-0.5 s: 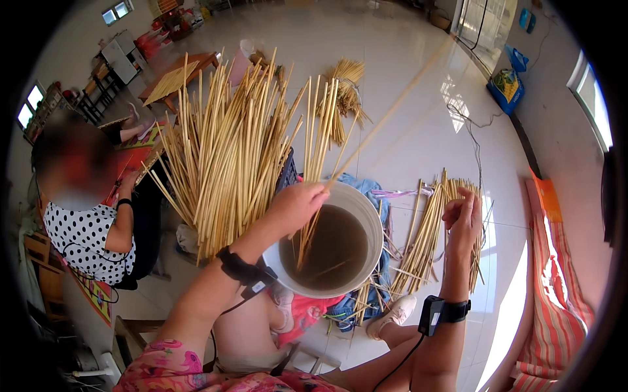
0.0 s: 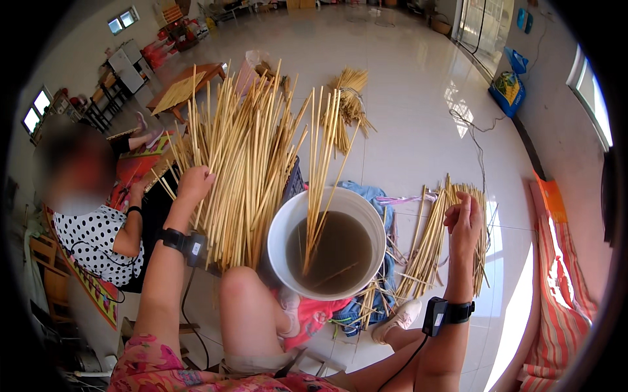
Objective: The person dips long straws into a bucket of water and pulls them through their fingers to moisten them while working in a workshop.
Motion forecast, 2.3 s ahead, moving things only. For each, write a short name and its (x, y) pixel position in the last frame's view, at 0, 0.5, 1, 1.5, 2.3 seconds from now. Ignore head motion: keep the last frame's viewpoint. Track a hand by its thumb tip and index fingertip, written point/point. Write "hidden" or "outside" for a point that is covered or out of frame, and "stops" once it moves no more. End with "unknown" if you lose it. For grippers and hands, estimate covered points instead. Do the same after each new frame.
small bunch of long straws: (319, 176) (319, 176) (320, 178) (355, 192) (358, 194)
left hand: (214, 175)/(206, 179) (223, 182)/(216, 176) (312, 212)/(304, 213) (338, 219)/(333, 224) (375, 242)/(376, 246)
right hand: (467, 196)/(457, 194) (465, 195)/(453, 194) (449, 197)/(435, 201) (416, 201)/(408, 209) (390, 210)/(391, 215)

